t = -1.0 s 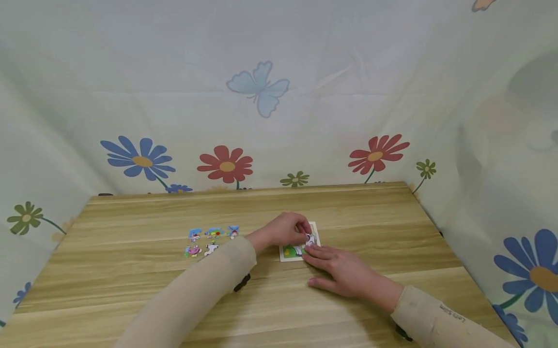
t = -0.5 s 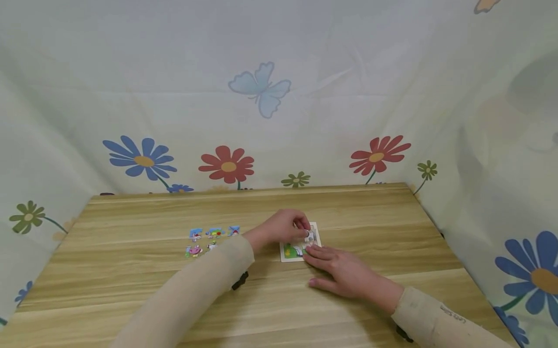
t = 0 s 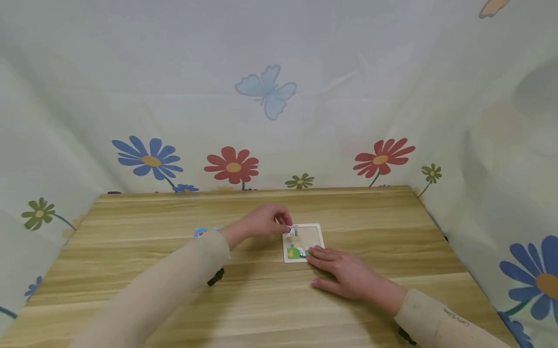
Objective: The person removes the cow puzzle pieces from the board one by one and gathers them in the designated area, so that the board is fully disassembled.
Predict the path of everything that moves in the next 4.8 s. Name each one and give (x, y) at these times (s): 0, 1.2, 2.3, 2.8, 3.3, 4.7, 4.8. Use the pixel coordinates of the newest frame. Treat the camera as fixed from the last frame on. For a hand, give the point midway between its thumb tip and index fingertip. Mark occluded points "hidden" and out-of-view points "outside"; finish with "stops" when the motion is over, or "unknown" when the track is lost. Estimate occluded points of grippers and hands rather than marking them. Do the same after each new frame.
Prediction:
white puzzle piece with black cow spot: (291, 233) (236, 245) (234, 250) (235, 250) (236, 250) hidden hidden
left hand: (284, 226) (231, 240) (230, 247) (230, 248) (233, 243) (287, 245) (287, 246)

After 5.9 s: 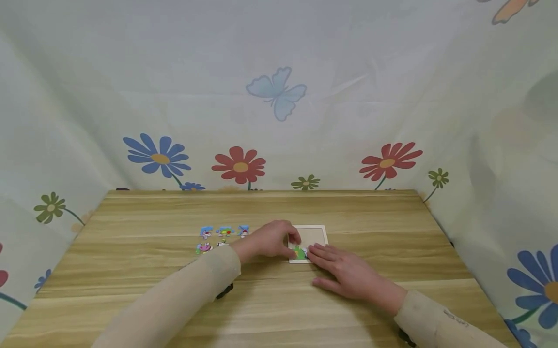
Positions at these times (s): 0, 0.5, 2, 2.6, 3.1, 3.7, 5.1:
green and yellow corner puzzle piece: (299, 253) (299, 253) (299, 251) (299, 253) (297, 251) (269, 250) (198, 268)
left hand: (292, 248) (293, 250) (293, 247) (294, 247) (290, 244) (263, 242) (198, 259)

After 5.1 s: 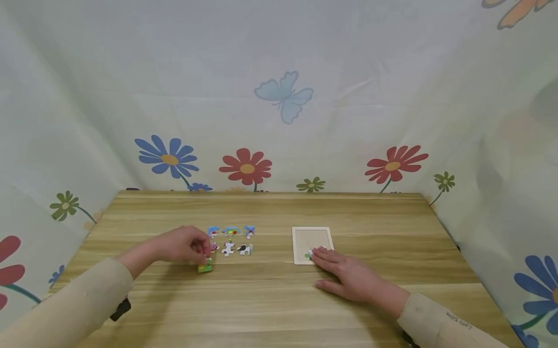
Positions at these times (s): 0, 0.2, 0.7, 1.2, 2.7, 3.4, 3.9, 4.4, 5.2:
left hand: (205, 258) (204, 259) (207, 258) (208, 260) (241, 248) (287, 248) (297, 248) (303, 250) (305, 253)

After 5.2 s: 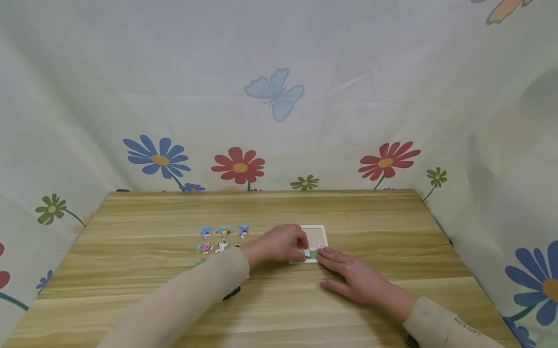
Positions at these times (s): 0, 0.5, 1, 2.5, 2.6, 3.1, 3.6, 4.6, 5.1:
grass edge puzzle piece with cow front leg: (310, 254) (311, 254) (311, 254) (307, 250) (305, 249) (279, 245) (254, 246) (219, 265) (219, 267)
left hand: (299, 252) (301, 251) (300, 251) (297, 244) (295, 242) (271, 237) (247, 241) (214, 257) (215, 258)

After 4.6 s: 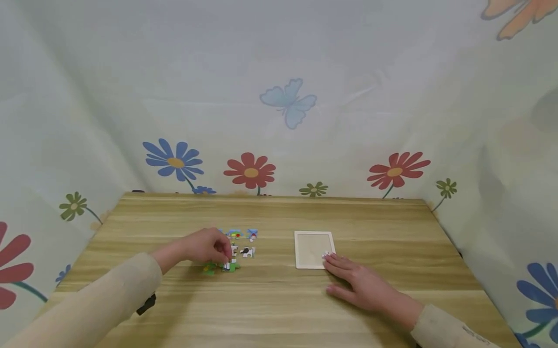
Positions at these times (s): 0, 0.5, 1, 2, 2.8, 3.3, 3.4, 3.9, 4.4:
left hand: (224, 258) (225, 259) (226, 258) (225, 266) (228, 262) (257, 255) (265, 254) (292, 252) (305, 257)

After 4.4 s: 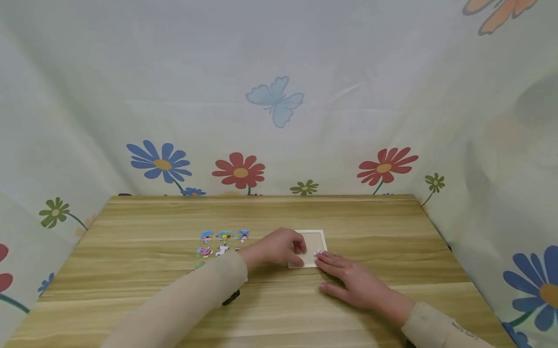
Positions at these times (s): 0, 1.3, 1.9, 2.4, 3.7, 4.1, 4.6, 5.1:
corner puzzle piece with cow hind leg: (319, 253) (319, 253) (319, 253) (319, 256) (317, 255) (317, 254) (311, 250) (291, 246)
left hand: (297, 256) (298, 255) (306, 254) (310, 252) (309, 250) (309, 249) (304, 243) (283, 240)
right hand: (312, 271) (317, 250) stops

